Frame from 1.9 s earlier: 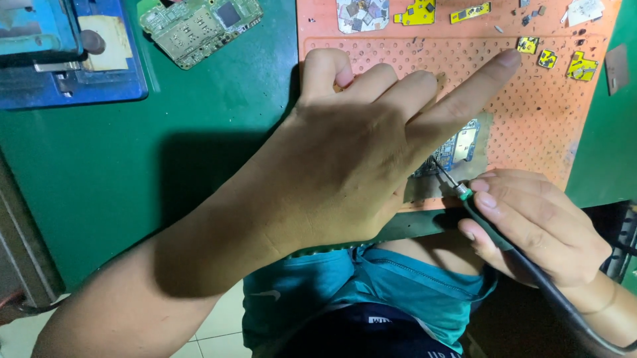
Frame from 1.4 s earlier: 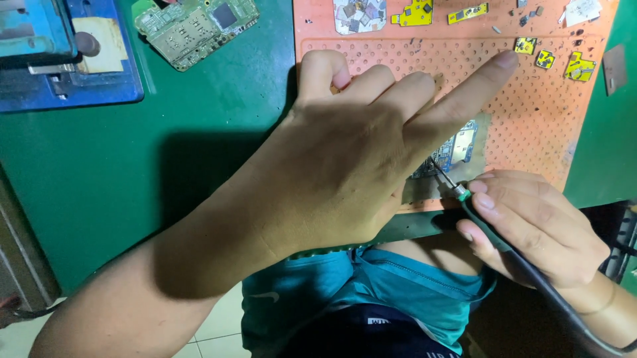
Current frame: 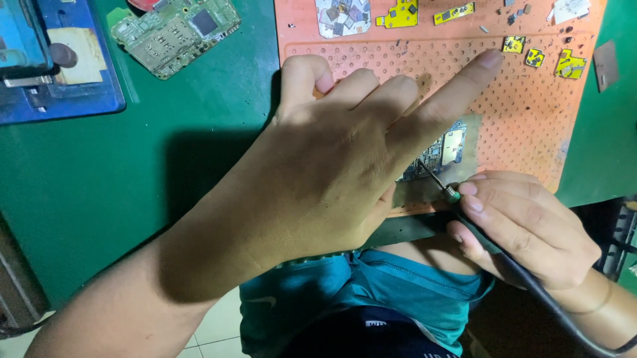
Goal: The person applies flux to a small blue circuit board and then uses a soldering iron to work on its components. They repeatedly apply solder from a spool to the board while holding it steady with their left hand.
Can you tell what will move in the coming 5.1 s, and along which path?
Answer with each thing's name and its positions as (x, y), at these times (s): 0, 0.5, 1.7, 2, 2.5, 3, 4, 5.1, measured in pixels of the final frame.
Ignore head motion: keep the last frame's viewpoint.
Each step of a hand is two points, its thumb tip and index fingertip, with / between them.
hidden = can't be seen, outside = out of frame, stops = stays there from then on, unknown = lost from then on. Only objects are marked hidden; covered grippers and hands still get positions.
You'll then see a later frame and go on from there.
green-handled soldering iron: (492, 246) (491, 246) (493, 245) (493, 245) (494, 244) (493, 246) (495, 245) (559, 248)
small blue circuit board: (434, 153) (436, 153) (437, 152) (438, 152) (440, 152) (439, 152) (439, 152) (445, 160)
left hand: (439, 206)/(481, 81) (443, 205)/(486, 71) (450, 217)/(489, 70) (455, 225)/(489, 68) (458, 212)/(493, 66) (460, 209)/(496, 66) (458, 210)/(494, 68) (404, 197)/(521, 71)
right hand: (453, 228)/(468, 202) (454, 229)/(469, 203) (455, 230)/(470, 203) (455, 230)/(470, 202) (456, 233)/(472, 203) (456, 235)/(471, 204) (455, 232)/(471, 204) (505, 236)/(513, 199)

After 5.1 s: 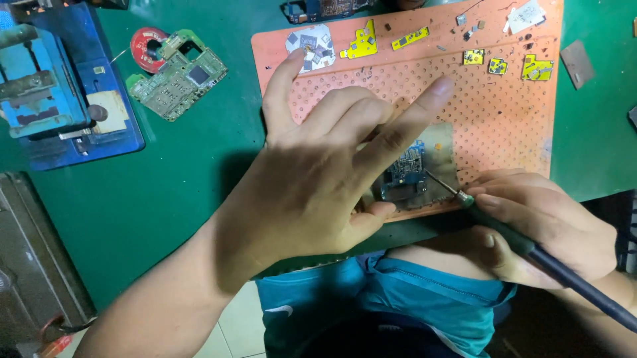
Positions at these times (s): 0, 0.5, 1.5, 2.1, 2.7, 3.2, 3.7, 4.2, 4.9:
green-handled soldering iron: (527, 247) (492, 253) (479, 249) (479, 248) (494, 253) (507, 250) (502, 248) (497, 244) (494, 242)
small blue circuit board: (405, 172) (400, 172) (395, 175) (397, 175) (396, 174) (397, 183) (405, 176) stops
left hand: (382, 206)/(443, 96) (365, 188)/(437, 95) (367, 177)/(441, 99) (366, 180)/(437, 96) (365, 187)/(436, 93) (362, 170)/(437, 108) (376, 184)/(437, 111) (377, 211)/(436, 112) (378, 210)/(438, 111)
right hand: (478, 238)/(483, 203) (450, 238)/(456, 210) (441, 237)/(447, 211) (442, 237)/(448, 208) (455, 240)/(463, 211) (459, 242)/(465, 210) (457, 237)/(462, 206) (451, 230)/(456, 201) (449, 228)/(453, 202)

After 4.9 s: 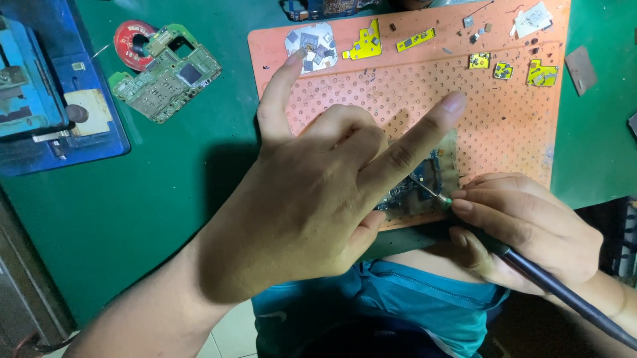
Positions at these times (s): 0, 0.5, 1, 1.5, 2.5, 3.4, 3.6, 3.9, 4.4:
green-handled soldering iron: (503, 251) (506, 248) (508, 248) (510, 250) (531, 237) (525, 235) (524, 235) (540, 234) (591, 215)
left hand: (380, 215)/(451, 115) (382, 213)/(449, 116) (383, 214)/(450, 116) (380, 214)/(452, 116) (389, 166)/(446, 101) (394, 157)/(446, 99) (390, 154)/(449, 96) (400, 158)/(444, 99) (376, 162)/(447, 99)
right hand: (455, 235)/(460, 208) (457, 233)/(459, 208) (457, 233)/(460, 206) (459, 235)/(461, 208) (476, 228)/(482, 202) (470, 226)/(479, 200) (470, 224)/(478, 201) (483, 222)/(488, 198) (561, 215)/(538, 185)

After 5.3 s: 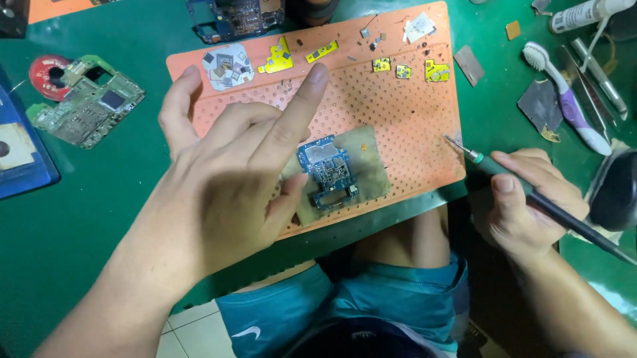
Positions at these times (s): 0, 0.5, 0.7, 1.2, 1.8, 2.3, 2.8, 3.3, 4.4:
green-handled soldering iron: (527, 192) (516, 193) (516, 194) (530, 203) (542, 193) (630, 221) outside outside (504, 169)
small flux bottle with nozzle: (581, 15) (581, 15) (581, 15) (581, 15) (581, 15) (581, 15) (584, 8) (487, 141) (304, 204)
left hand: (286, 169)/(315, 71) (286, 167)/(314, 79) (285, 168)/(316, 80) (315, 203)/(331, 92) (308, 192)/(347, 109) (346, 201)/(344, 189) (618, 49)/outside (610, 196)/(607, 169) (323, 214)/(299, 185)
right hand: (502, 175)/(501, 158) (484, 175)/(492, 162) (479, 176)/(489, 166) (494, 183)/(507, 175) (518, 181)/(524, 164) (625, 212)/(617, 174) outside outside (524, 190)/(502, 154)

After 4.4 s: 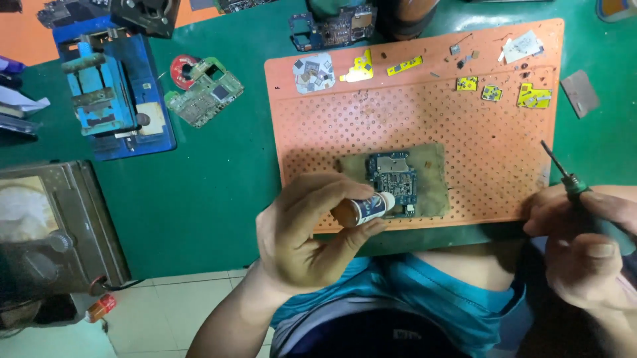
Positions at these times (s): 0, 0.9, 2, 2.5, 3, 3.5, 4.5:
green-handled soldering iron: (595, 219) (615, 229) hidden hidden hidden hidden outside
small flux bottle with nozzle: (362, 208) (373, 204) (358, 237) outside outside outside outside
left hand: (377, 223)/(361, 195) (385, 216)/(378, 196) (390, 262)/(363, 251) outside outside (301, 254)/(272, 241) (186, 153)/(181, 143)
right hand: (614, 248)/(599, 201) (603, 243)/(598, 198) outside unknown

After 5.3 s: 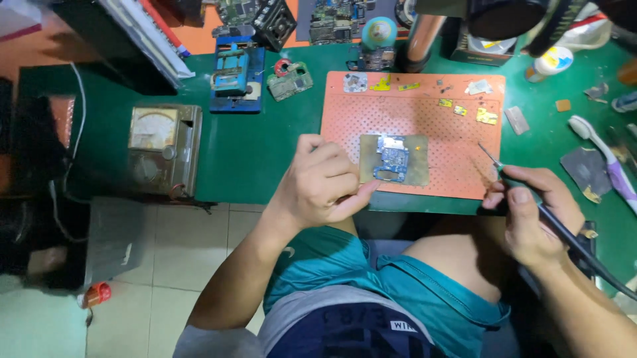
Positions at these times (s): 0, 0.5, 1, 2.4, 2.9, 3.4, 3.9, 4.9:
green-handled soldering iron: (538, 207) (567, 206) (570, 206) hidden hidden (559, 232) (545, 245) (421, 153)
light blue spool of solder wick: hidden hidden hidden hidden hidden (415, 208) (409, 214) (372, 190)
left hand: (379, 179)/(345, 194) (475, 213)/(432, 217) (497, 259)/(458, 257) outside outside (415, 216)/(403, 184) (405, 219)/(395, 189) (370, 200)/(375, 190)
right hand: (517, 188)/(508, 170) (555, 195)/(546, 164) (558, 196)/(545, 165) (588, 198)/(590, 162) (570, 196)/(564, 170) (538, 233)/(514, 198) (486, 258)/(503, 214) (392, 181)/(402, 148)

